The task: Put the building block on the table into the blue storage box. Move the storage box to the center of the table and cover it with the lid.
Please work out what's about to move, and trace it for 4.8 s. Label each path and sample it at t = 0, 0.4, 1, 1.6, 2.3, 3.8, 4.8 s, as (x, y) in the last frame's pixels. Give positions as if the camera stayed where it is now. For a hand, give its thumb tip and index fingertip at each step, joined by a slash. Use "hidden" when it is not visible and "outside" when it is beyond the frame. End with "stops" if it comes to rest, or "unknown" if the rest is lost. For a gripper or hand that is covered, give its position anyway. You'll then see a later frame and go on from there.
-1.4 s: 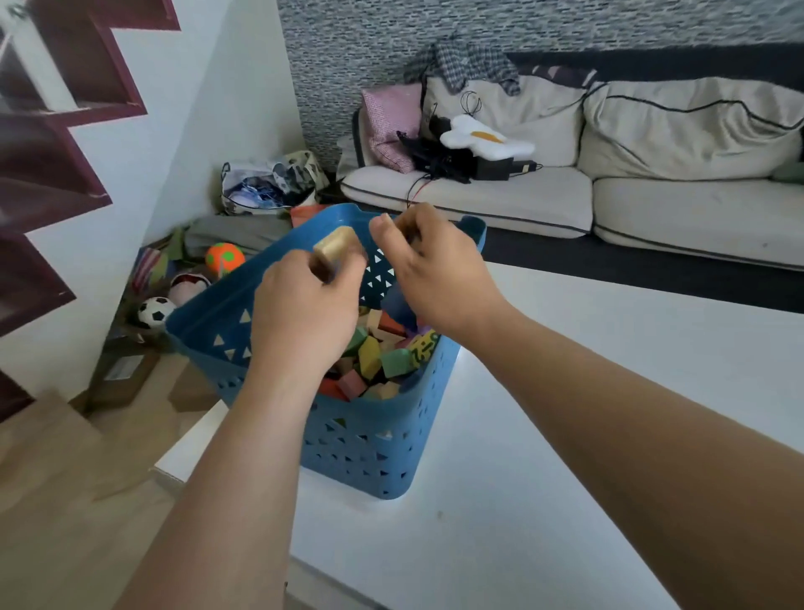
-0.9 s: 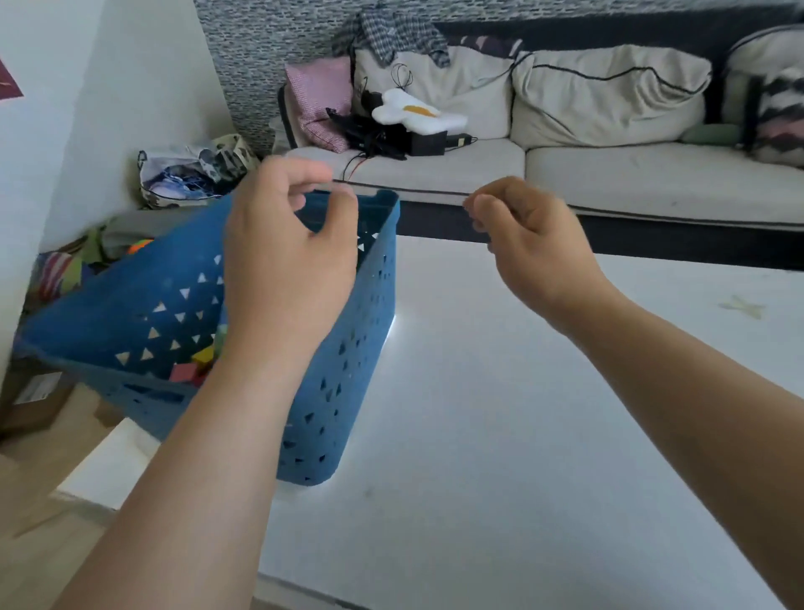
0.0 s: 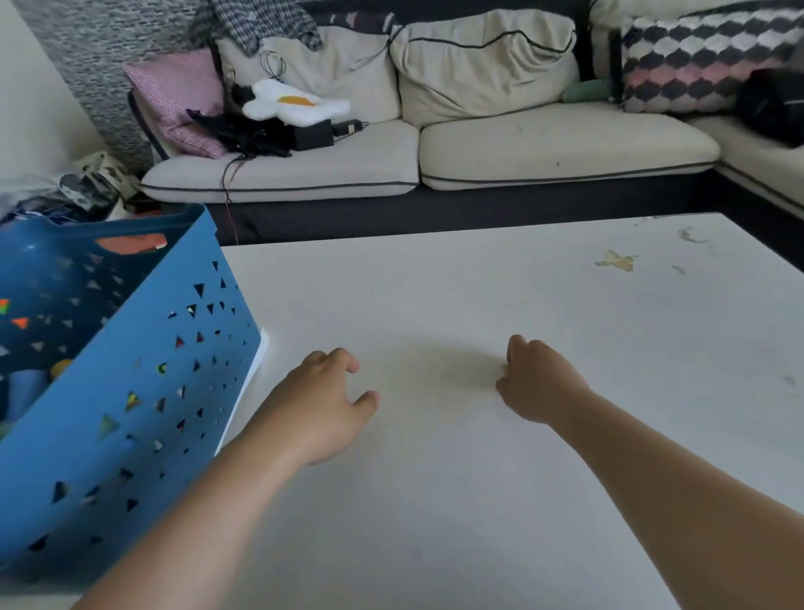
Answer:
blue perforated storage box: (100, 377) (100, 377) (100, 377) (104, 400) (112, 383) (394, 369) (388, 375)
white plastic lid: (249, 375) (249, 375) (249, 375) (249, 375) (249, 375) (249, 375) (164, 422)
small building block: hidden (417, 365) outside hidden hidden hidden hidden
left hand: (377, 384)/(358, 358) (358, 414)/(339, 384) (289, 528)/(285, 481) outside outside (202, 343)/(209, 347) outside
right hand: (506, 374)/(517, 364) (420, 370)/(426, 367) outside (64, 245)/(98, 200) (117, 227)/(158, 221) (517, 270)/(538, 305) (58, 578)/(166, 488)

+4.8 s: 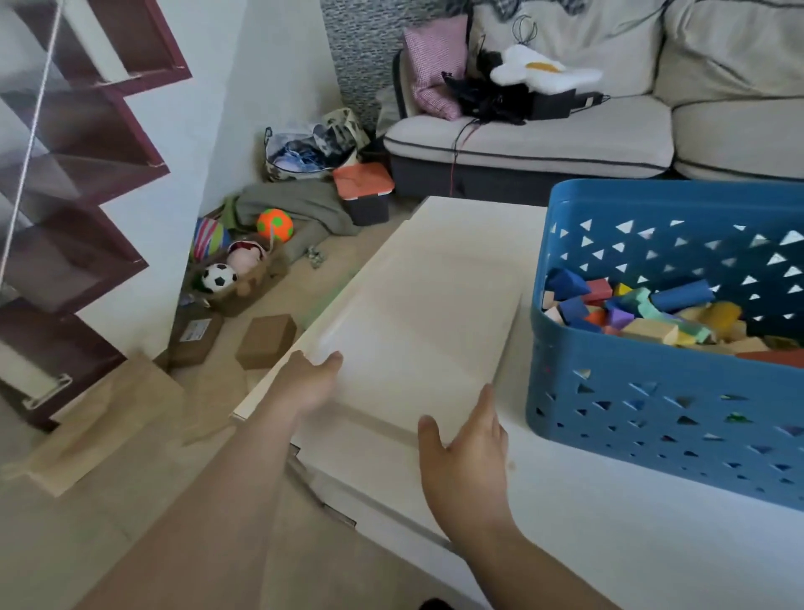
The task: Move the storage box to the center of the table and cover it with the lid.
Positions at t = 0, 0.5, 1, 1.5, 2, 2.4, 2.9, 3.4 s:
white plastic lid: (421, 333) (353, 325) (343, 172) outside outside outside (793, 282) (750, 299)
left hand: (335, 345)/(296, 351) (254, 329)/(269, 332) (316, 331)/(343, 302) (545, 171)/(575, 178) (533, 208)/(519, 256) (550, 260)/(551, 288) (674, 247)/(644, 210) (658, 213)/(629, 181)
right hand: (426, 412)/(486, 380) (426, 384)/(485, 395) (528, 325)/(520, 272) outside outside outside outside outside

